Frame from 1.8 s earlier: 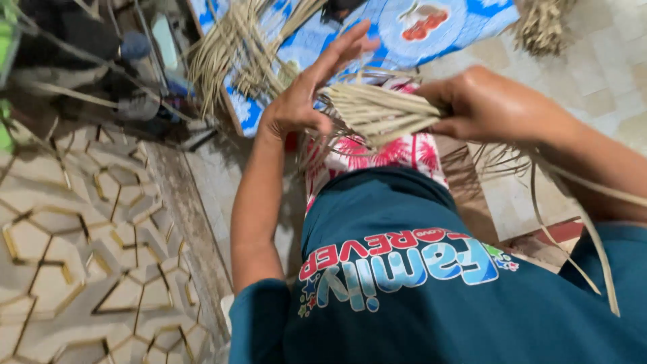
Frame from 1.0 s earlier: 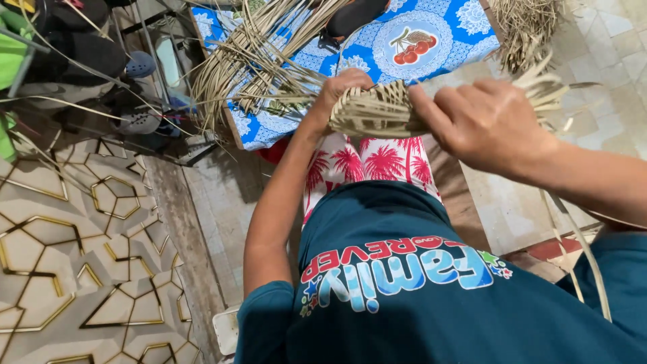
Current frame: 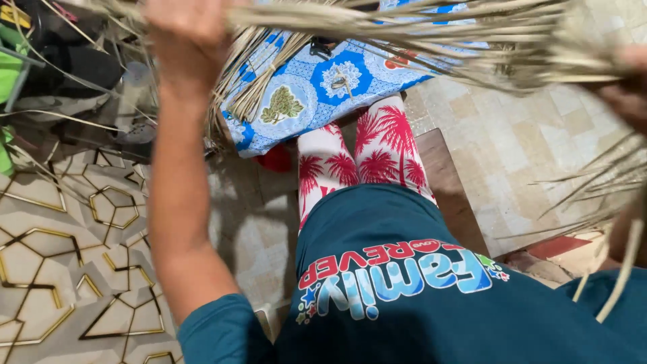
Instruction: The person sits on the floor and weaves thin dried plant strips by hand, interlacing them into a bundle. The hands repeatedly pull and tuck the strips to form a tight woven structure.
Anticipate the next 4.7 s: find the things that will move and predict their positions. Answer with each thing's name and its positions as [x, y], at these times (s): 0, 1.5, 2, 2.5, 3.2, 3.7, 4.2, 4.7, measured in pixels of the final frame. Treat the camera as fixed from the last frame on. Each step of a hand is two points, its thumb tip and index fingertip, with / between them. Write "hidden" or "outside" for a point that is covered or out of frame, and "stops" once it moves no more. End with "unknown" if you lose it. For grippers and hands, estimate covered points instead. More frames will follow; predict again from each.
partly woven bundle of dried strips: [556, 45] [303, 95] [306, 106] [316, 112] [308, 118] stops
left hand: outside/[219, 24] [284, 105]/[287, 119] [288, 105]/[284, 126] [304, 113]/[293, 132] [287, 125]/[284, 127] [292, 118]/[290, 125] [287, 116]/[285, 119] [287, 120]/[286, 120]
right hand: [559, 86]/[561, 74] [361, 157]/[362, 161] [452, 212]/[460, 218] [457, 146]/[455, 134] [325, 119]/[333, 111] [332, 130]/[336, 114] [322, 139]/[326, 108] [320, 148]/[323, 112]

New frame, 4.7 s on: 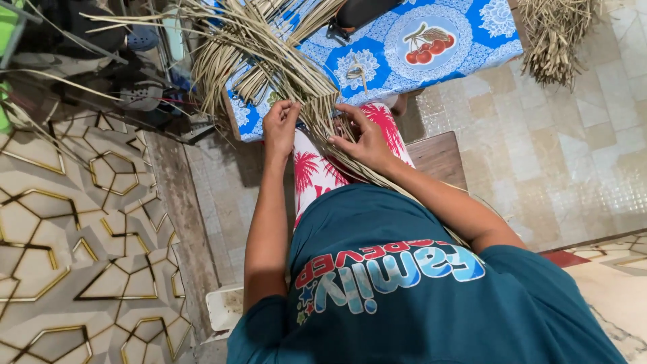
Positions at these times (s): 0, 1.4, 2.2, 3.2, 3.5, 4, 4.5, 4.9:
partly woven bundle of dried strips: [318, 106] [319, 104] [319, 104] [319, 105] [320, 102] [320, 99] [320, 103] [322, 126]
left hand: [298, 104]/[297, 103] [293, 109]/[292, 98] [294, 109]/[294, 96] [292, 106]/[296, 100] [304, 103]/[299, 101] [303, 98]/[300, 101] [299, 100]/[313, 111] [289, 102]/[307, 100]
right hand: [330, 139]/[337, 101] [344, 125]/[352, 96] [345, 126]/[351, 96] [340, 127]/[350, 96] [341, 115]/[332, 105] [355, 97]/[355, 79] [330, 128]/[325, 146] [347, 190]/[367, 199]

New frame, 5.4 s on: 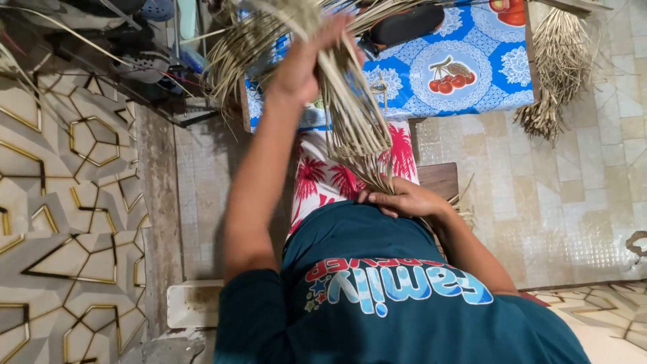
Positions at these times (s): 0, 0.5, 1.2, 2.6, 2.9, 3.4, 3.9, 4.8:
partly woven bundle of dried strips: [362, 154] [361, 122] [357, 116] [369, 103] [362, 115] [365, 117] stops
left hand: [343, 22]/[355, 22] outside [343, 124]/[324, 110] [337, 102]/[343, 93] [332, 109]/[337, 104] [340, 115]/[341, 115] [343, 117]/[343, 118] [343, 123]/[342, 119]
right hand: [370, 198]/[359, 203] [357, 166]/[378, 196] [345, 158]/[358, 187] [387, 139]/[369, 163] [375, 150]/[364, 172] [373, 151]/[367, 163] [369, 113]/[357, 141] [367, 120]/[359, 145]

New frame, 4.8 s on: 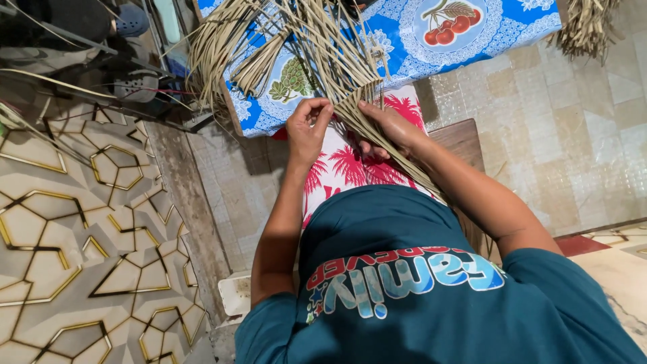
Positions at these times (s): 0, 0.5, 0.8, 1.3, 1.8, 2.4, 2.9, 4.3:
left hand: [331, 106]/[329, 101] [323, 101]/[324, 93] [323, 102]/[327, 96] [325, 102]/[328, 97] [334, 105]/[332, 97] [340, 105]/[332, 99] [341, 105]/[330, 101] [347, 101]/[328, 100]
right hand: [354, 99]/[354, 125] [360, 91]/[351, 121] [364, 88]/[351, 118] [361, 92]/[350, 118] [358, 94]/[350, 120] [358, 95]/[350, 122] [355, 93]/[350, 123] [353, 103]/[354, 128]

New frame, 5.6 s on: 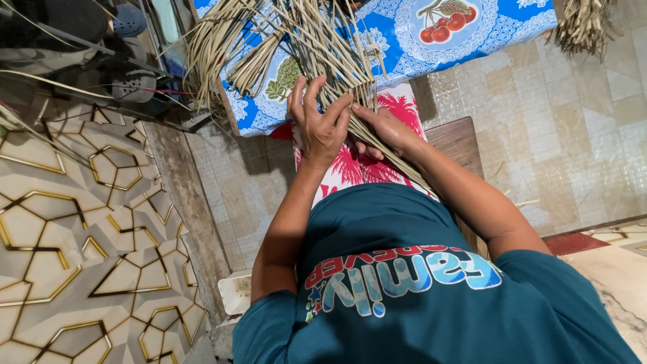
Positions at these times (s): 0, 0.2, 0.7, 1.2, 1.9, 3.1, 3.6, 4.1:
partly woven bundle of dried strips: [354, 98] [354, 98] [348, 100] [343, 106] stops
single thin dried plant strip: hidden hidden hidden hidden hidden hidden [340, 128] [363, 149]
left hand: [345, 102]/[349, 99] [343, 105]/[350, 100] [307, 104]/[307, 98] [327, 110]/[320, 106] [241, 98]/[240, 93] outside [349, 134]/[347, 139] [359, 155]/[361, 152]
right hand: [351, 105]/[350, 129] [351, 104]/[350, 129] [349, 104]/[350, 129] [331, 124]/[340, 133] [390, 25]/[387, 17] outside [350, 141]/[330, 130] [369, 156]/[364, 150]

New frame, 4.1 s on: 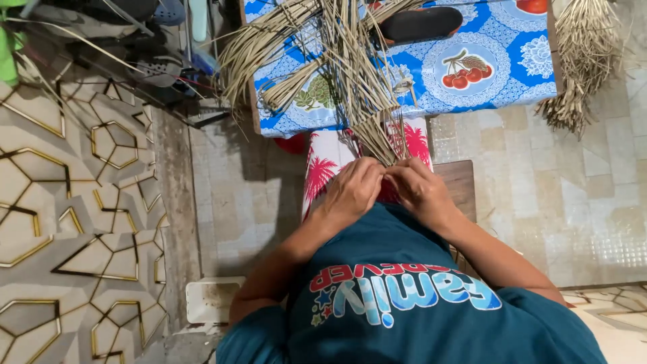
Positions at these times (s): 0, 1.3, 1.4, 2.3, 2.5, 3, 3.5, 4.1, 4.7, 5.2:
single thin dried plant strip: [384, 170] [322, 128] [315, 126] [392, 173] [394, 177] [356, 172] [352, 147] [373, 156] [363, 119] [370, 117]
left hand: [381, 174]/[383, 172] [198, 76]/[203, 81] [173, 70]/[179, 76] [390, 180]/[389, 175] [385, 189]/[388, 184] [327, 189]/[331, 186] [329, 157]/[330, 159] [368, 159]/[371, 159] [347, 125]/[350, 121] [357, 125]/[359, 120]
right hand: [388, 177]/[384, 171] [445, 187]/[448, 185] [446, 185]/[449, 184] [416, 149]/[409, 148] [462, 120]/[453, 119] [582, 80]/[570, 80] [629, 88]/[612, 48] [378, 160]/[380, 156] [381, 115]/[382, 119] [387, 112]/[388, 115]

